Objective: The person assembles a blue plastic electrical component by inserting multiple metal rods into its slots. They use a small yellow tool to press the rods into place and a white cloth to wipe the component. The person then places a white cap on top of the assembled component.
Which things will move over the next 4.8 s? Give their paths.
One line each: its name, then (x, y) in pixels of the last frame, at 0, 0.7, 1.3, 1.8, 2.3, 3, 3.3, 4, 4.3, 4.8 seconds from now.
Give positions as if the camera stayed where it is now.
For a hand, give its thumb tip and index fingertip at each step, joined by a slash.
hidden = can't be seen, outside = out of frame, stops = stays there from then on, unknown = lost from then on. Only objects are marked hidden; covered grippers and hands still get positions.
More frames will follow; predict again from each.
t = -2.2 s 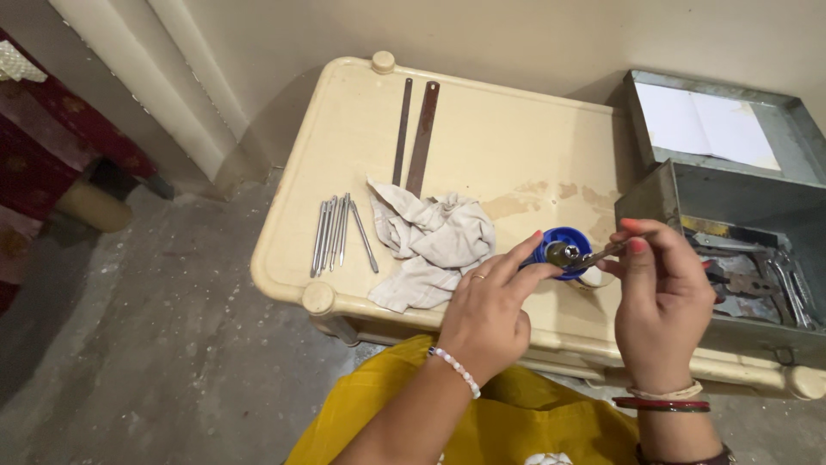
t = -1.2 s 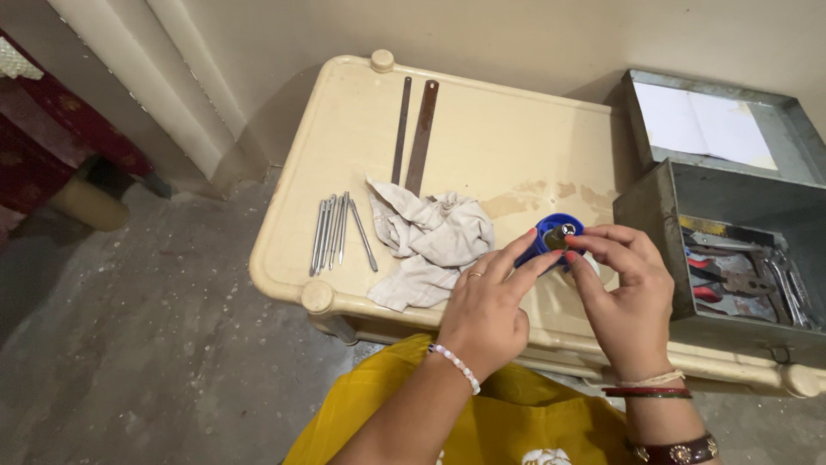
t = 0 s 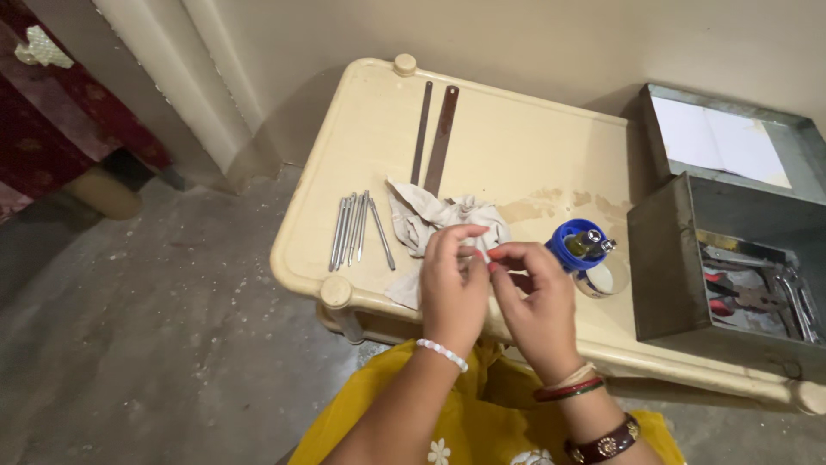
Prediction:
thin metal rod: (382, 234) (382, 234) (374, 229) (397, 241) (458, 238) (580, 227) (658, 214) (611, 216) (601, 214) (601, 215)
left hand: (478, 258)/(480, 234) (395, 254)/(390, 230) (383, 255)/(376, 234) (384, 246)/(372, 229) (435, 239)/(442, 217) (537, 268)/(531, 225) (560, 291)/(548, 227) stops
right hand: (495, 264)/(496, 251) (409, 288)/(406, 262) (398, 280)/(395, 262) (420, 260)/(430, 258) (487, 235)/(490, 234) (604, 219)/(608, 200) (686, 207)/(695, 196) (620, 208)/(625, 194) (609, 206)/(614, 194) (589, 217)/(588, 214)

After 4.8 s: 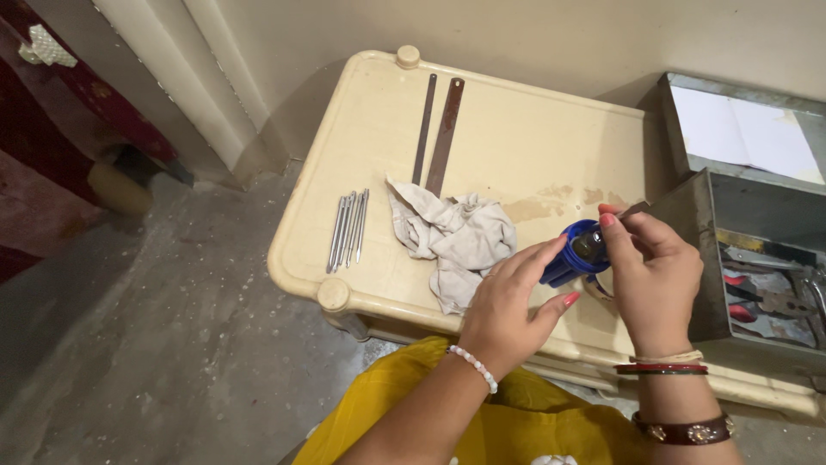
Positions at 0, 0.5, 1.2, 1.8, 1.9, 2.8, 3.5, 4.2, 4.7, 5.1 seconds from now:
blue plastic cylindrical holder: (577, 252) (574, 253) (550, 265) stops
thin metal rod: (619, 217) (617, 216) (559, 259) hidden hidden hidden hidden hidden hidden hidden
left hand: (570, 299)/(562, 236) (569, 299)/(559, 238) (551, 295)/(535, 233) (549, 295)/(539, 230) (540, 298)/(538, 231) (424, 245)/(418, 225) (363, 252)/(350, 233) (344, 253)/(335, 237) (346, 253)/(337, 237) (352, 255)/(345, 235)
right hand: (607, 220)/(606, 216) (604, 222)/(603, 219) (550, 274)/(559, 265) (572, 249)/(573, 237) (572, 243)/(574, 234) (452, 278)/(447, 259) (383, 303)/(375, 264) (370, 288)/(360, 268) (362, 266)/(383, 256) (376, 257)/(391, 263)

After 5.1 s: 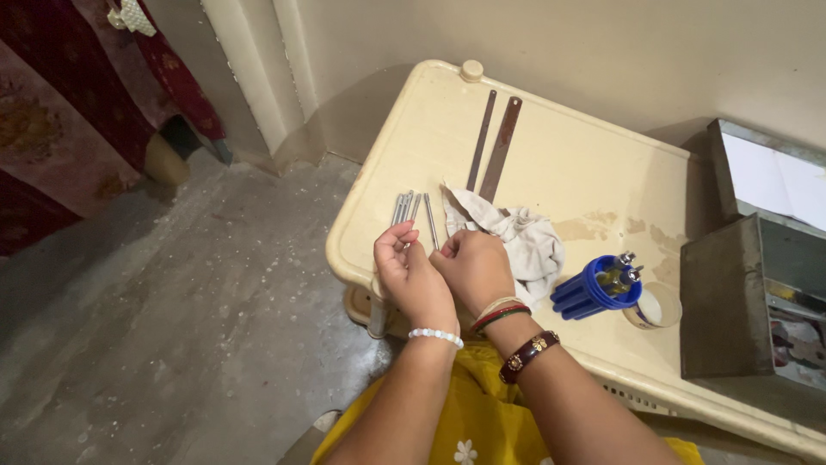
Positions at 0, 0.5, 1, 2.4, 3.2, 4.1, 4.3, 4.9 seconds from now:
blue plastic cylindrical holder: (598, 287) (598, 287) (598, 287) (610, 284) (609, 283) (616, 283) (618, 283) (630, 282)
thin metal rod: (431, 223) (439, 231) (449, 240) (722, 270) (691, 276) (648, 276) (647, 276) hidden
left hand: (415, 247)/(411, 227) (424, 246)/(416, 226) (437, 264)/(423, 221) (637, 298)/(636, 265) (617, 295)/(609, 282) (618, 295)/(611, 281) (617, 295)/(610, 281) (615, 285)/(610, 268)
right hand: (435, 253)/(447, 260) (447, 263)/(456, 257) (467, 255)/(472, 249) (793, 264)/(795, 251) (723, 267)/(720, 251) (656, 282)/(658, 267) (657, 283)/(659, 268) (681, 271)/(682, 256)

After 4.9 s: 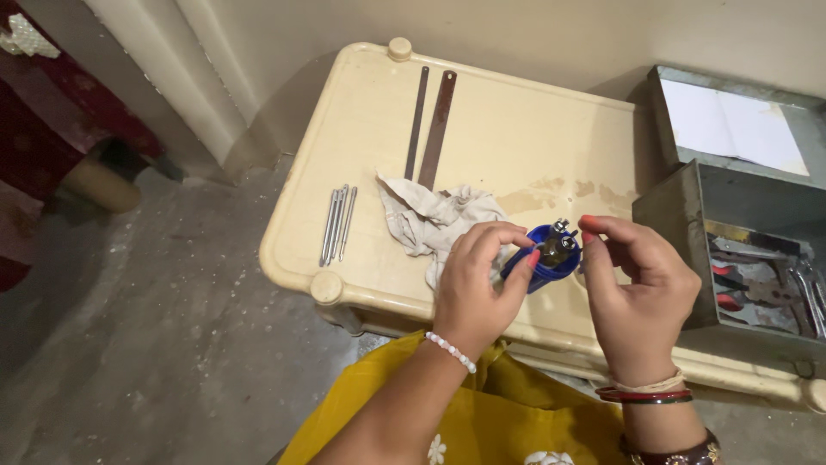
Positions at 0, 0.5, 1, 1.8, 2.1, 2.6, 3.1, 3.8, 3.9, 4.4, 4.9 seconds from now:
blue plastic cylindrical holder: (546, 254) (529, 265) (529, 265) (529, 265) (529, 265) (529, 265) (529, 265) (536, 264) (537, 263) (547, 260) (549, 267)
thin metal rod: (347, 223) (347, 223) (347, 223) (341, 219) (355, 218) (367, 237) (431, 240) (566, 246) (596, 244) (631, 255) (624, 261)
left hand: (531, 259)/(524, 244) (475, 246)/(467, 229) (375, 231)/(367, 216) (319, 245)/(311, 230) (321, 242)/(310, 228) (345, 244)/(336, 222) (426, 257)/(428, 234) (533, 285)/(527, 238) (547, 290)/(526, 225) (570, 294)/(537, 212) (555, 294)/(544, 218)
right hand: (590, 237)/(590, 221) (499, 252)/(492, 238) (406, 263)/(398, 251) (347, 273)/(338, 257) (361, 255)/(367, 254) (387, 261)/(391, 249) (456, 229)/(455, 217) (580, 242)/(577, 226) (610, 242)/(604, 228) (648, 251)/(644, 235) (644, 254)/(636, 239)

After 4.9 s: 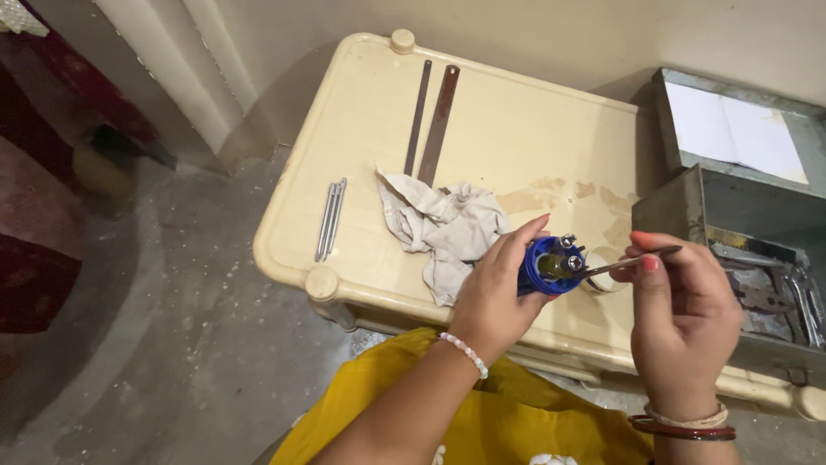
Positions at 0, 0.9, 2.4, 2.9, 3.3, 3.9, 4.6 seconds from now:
blue plastic cylindrical holder: (549, 266) (551, 269) (547, 260) (532, 263) (517, 269) stops
thin metal rod: (625, 262) (590, 273) hidden hidden hidden hidden hidden
left hand: (554, 293)/(545, 217) (556, 295)/(553, 224) (527, 290)/(534, 222) (506, 272)/(498, 222) (429, 242)/(419, 217) (347, 245)/(329, 215) (298, 249)/(278, 230)
right hand: (645, 256)/(638, 240) (603, 269)/(604, 249) (616, 253)/(622, 236) (552, 261)/(553, 242) (451, 266)/(444, 250) (375, 259)/(371, 249) (332, 259)/(319, 245)

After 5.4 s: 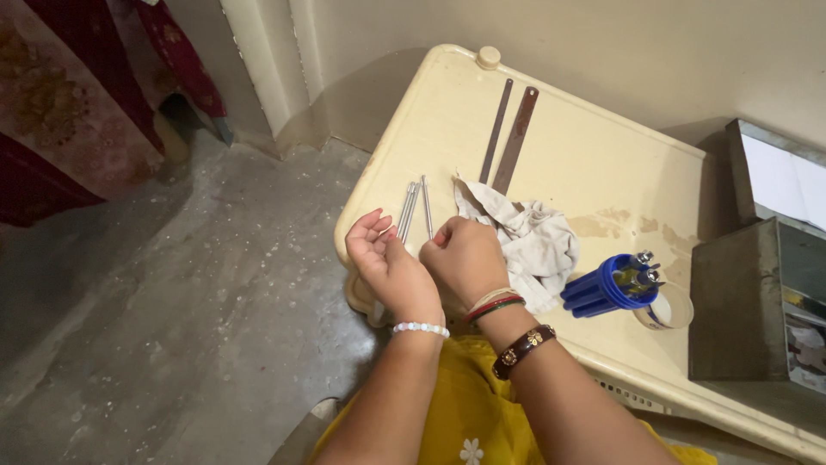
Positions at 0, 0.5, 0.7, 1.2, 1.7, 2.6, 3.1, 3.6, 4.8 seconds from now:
blue plastic cylindrical holder: (612, 285) (612, 285) (612, 285) (612, 285) (612, 285) (646, 282) (653, 296) (654, 298) (639, 284)
thin metal rod: (427, 211) (434, 219) (448, 220) (529, 250) (603, 267) (735, 293) (712, 302) (700, 304) hidden
left hand: (391, 237)/(378, 213) (402, 237)/(393, 210) (422, 236)/(418, 208) (519, 259)/(521, 238) (582, 271)/(591, 254) (647, 320)/(620, 227) (643, 324)/(634, 238) (643, 328)/(640, 245) (623, 313)/(613, 240)
right hand: (433, 243)/(442, 249) (447, 253)/(456, 259) (469, 244)/(475, 247) (549, 240)/(553, 238) (617, 274)/(623, 263) (760, 290)/(754, 271) (730, 300)/(722, 281) (712, 302)/(706, 287) (617, 320)/(674, 256)

